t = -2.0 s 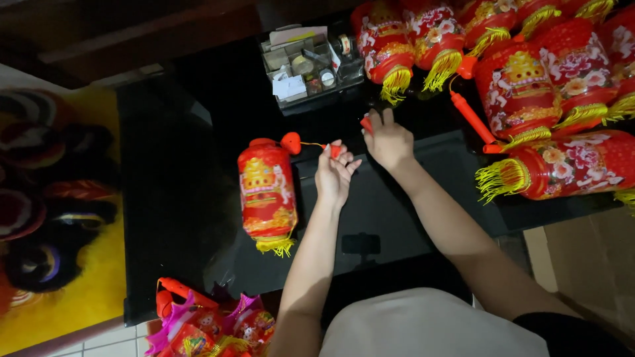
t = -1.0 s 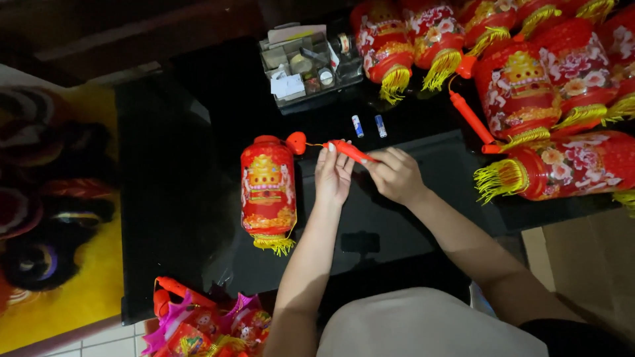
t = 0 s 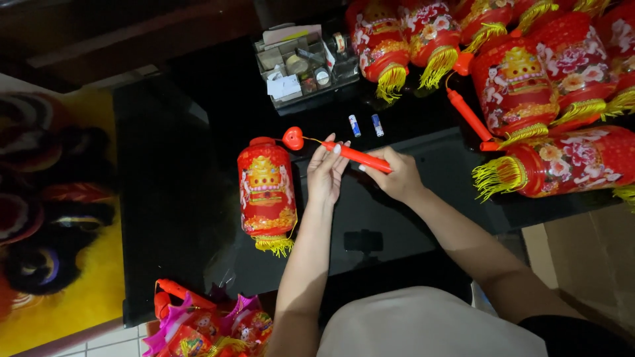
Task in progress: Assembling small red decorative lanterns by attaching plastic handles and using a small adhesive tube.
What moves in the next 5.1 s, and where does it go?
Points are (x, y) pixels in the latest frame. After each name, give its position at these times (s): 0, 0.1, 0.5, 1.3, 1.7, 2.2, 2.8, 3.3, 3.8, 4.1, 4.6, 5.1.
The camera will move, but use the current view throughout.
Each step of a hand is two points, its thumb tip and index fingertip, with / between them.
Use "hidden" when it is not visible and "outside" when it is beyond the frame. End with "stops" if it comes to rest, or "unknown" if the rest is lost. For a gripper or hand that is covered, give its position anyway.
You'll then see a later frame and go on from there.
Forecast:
red lantern with yellow tassel: (266, 191) (266, 191) (266, 191) (266, 191) (266, 191) (266, 191) (266, 191) (266, 191) (302, 185) (359, 186) (548, 148) (463, 72)
red plastic handle tube: (366, 160) (366, 162) (362, 162) (360, 161) (359, 162) (359, 164) (364, 160) (364, 174) (376, 156) (414, 175) (611, 162) (506, 63)
left hand: (340, 147)/(334, 135) (341, 147)/(335, 136) (337, 148)/(333, 135) (337, 150)/(332, 134) (337, 150)/(331, 135) (338, 150)/(333, 136) (344, 152)/(338, 137) (352, 163)/(345, 141) (322, 220)/(264, 185) (373, 235)/(322, 176) (535, 230)/(492, 119) (423, 120)/(446, 109)
right hand: (363, 168)/(369, 156) (362, 169)/(370, 158) (358, 173)/(366, 162) (360, 174)/(365, 157) (356, 177)/(360, 157) (354, 176)/(362, 160) (360, 165)/(365, 157) (363, 157)/(362, 183) (373, 165)/(370, 171) (395, 195)/(400, 171) (555, 198)/(547, 137) (492, 47)/(472, 47)

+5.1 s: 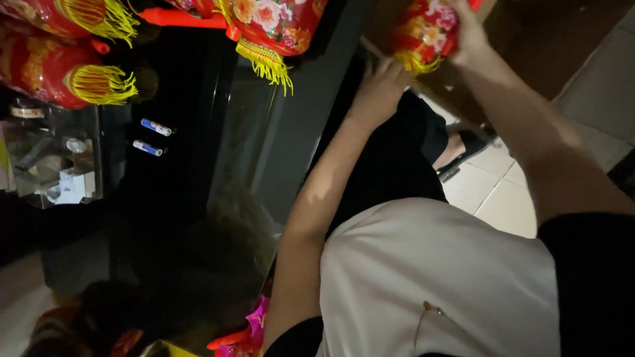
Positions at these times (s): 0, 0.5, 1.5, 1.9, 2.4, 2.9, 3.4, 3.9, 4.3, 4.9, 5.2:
red lantern with yellow tassel: (425, 30) (409, 3) (394, 67) (394, 67) (394, 67) hidden hidden hidden hidden hidden hidden
red plastic handle tube: (466, 12) (419, 15) hidden hidden hidden hidden hidden hidden hidden hidden hidden
red floral lantern with yellow tassel: (278, 20) (278, 20) (377, 9) (412, 81) (281, 136) (310, 171) (307, 172) (321, 201) (323, 209) (322, 219) (313, 187)
red plastic handle tube: hidden hidden hidden hidden (347, 113) (354, 154) (355, 159) (368, 169) (366, 167) (373, 181) (363, 162)
left hand: (390, 89)/(411, 74) (409, 83)/(410, 83) (375, 51)/outside (384, 177)/(334, 51) (278, 172)/(286, 132) (278, 162)/(309, 157) (288, 170)/(308, 154) (327, 241)/(295, 168) (327, 218)/(316, 217) (339, 234)/(303, 205) (310, 189)/(297, 168)
right hand: outside/(430, 1) outside/(407, 4) (431, 9)/outside (426, 65)/(436, 17) (350, 90)/(325, 97) (349, 140)/(334, 135) (352, 148)/(335, 134) (361, 183)/(358, 164) (379, 193)/(369, 188) (382, 202)/(375, 199) (359, 138)/(349, 145)

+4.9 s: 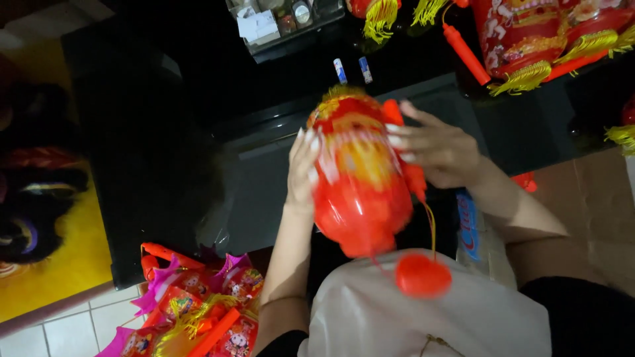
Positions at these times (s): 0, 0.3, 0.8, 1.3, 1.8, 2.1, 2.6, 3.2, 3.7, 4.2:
red floral lantern with yellow tassel: (357, 171) (335, 143) (292, 140) (225, 116) stops
red plastic handle tube: (403, 144) (383, 128) (363, 130) (367, 134) (384, 111) (372, 112) (362, 102) (362, 101) (360, 95) (362, 96)
left hand: (354, 197)/(325, 159) (326, 148)/(312, 125) (262, 140)/(282, 134) (353, 162)/(320, 135) (356, 102)/(359, 80) (349, 104)/(350, 87) (334, 94)/(332, 85) (327, 90)/(326, 83) stops
right hand: (406, 167)/(404, 161) (383, 101)/(371, 108) (363, 114)/(345, 117) (362, 117)/(353, 129) (374, 106)/(369, 117) (369, 107)/(367, 125) (368, 104)/(372, 110) (370, 104)/(381, 114) (370, 99)/(375, 96) (367, 103)/(368, 92)

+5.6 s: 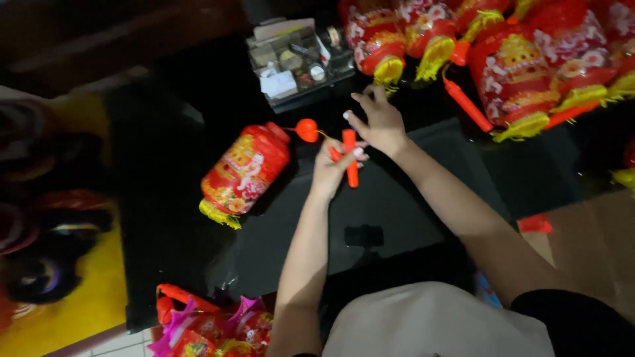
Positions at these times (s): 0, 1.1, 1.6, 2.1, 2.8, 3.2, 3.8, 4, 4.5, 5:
red plastic handle tube: (351, 159) (352, 156) (355, 157) (359, 162) (355, 162) (351, 160) (353, 166) (343, 152) (359, 140) (355, 150)
small blue and white battery: hidden hidden (375, 114) (367, 131) (360, 130) (355, 129) (336, 126) (330, 125) (342, 124) hidden
left hand: (360, 150)/(343, 149) (365, 157)/(341, 155) (367, 159)/(344, 158) (371, 161)/(349, 159) (368, 158)/(347, 158) (364, 156)/(343, 157) (368, 159)/(347, 159) (346, 142)/(331, 152) (330, 140)/(322, 143) (328, 136)/(325, 133)
right hand: (350, 115)/(354, 96) (360, 125)/(358, 115) (360, 113)/(363, 89) (368, 121)/(368, 121) (364, 147)/(362, 142) (363, 130)/(357, 126) (354, 132)/(340, 128) (345, 152)/(339, 110) (364, 150)/(354, 137) (358, 155)/(354, 145)

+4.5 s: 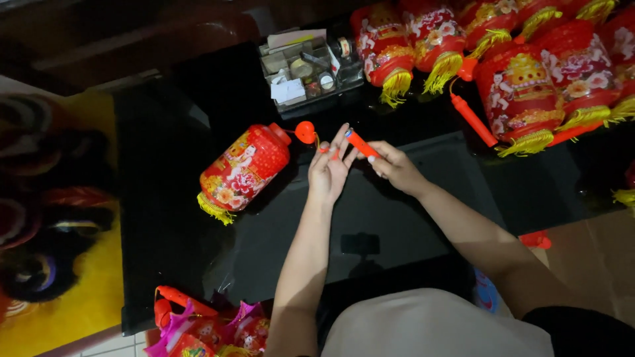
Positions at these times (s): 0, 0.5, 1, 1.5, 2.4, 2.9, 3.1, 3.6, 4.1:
red plastic handle tube: (366, 149) (362, 159) (370, 158) (372, 160) (378, 173) (379, 173) (375, 162) (376, 173) (373, 175)
left hand: (338, 148)/(329, 151) (335, 144)/(332, 140) (349, 147)/(342, 133) (351, 154)/(344, 139) (357, 162)/(354, 143) (361, 159)/(355, 141) (358, 156)/(350, 141) (359, 161)/(354, 141) (359, 167)/(357, 144)
right hand: (371, 159)/(361, 146) (365, 164)/(361, 154) (366, 163)/(364, 151) (366, 162)/(365, 157) (369, 155)/(371, 181) (368, 164)/(365, 158) (363, 164)/(368, 156) (365, 171)/(364, 165) (370, 158)/(374, 185)

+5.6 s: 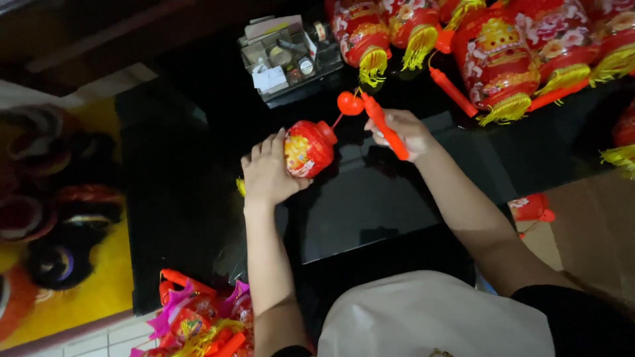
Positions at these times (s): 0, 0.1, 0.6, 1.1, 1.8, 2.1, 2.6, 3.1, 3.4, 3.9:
red floral lantern with yellow tassel: (298, 154) (309, 153) (337, 161) (346, 186) (335, 159) (326, 157) (327, 156) (327, 180) (324, 181) (318, 177)
red plastic handle tube: (391, 137) (385, 136) (385, 158) (394, 176) (391, 139) (384, 136) (376, 124) (378, 163) (371, 164) (369, 171)
left hand: (308, 186)/(282, 131) (319, 183)/(283, 127) (357, 204)/(299, 147) (351, 179)/(341, 174) (345, 156)/(328, 144) (341, 154)/(321, 143) (339, 195)/(305, 129) (308, 164)/(323, 162) (304, 162)/(321, 164) (294, 158)/(319, 159)
right hand: (385, 120)/(370, 123) (386, 118)/(373, 116) (384, 153)/(371, 140) (395, 184)/(384, 172) (388, 147)/(381, 138) (381, 145)/(374, 138) (374, 132)/(368, 120) (375, 146)/(362, 152) (372, 145)/(365, 155) (366, 150)/(356, 155)

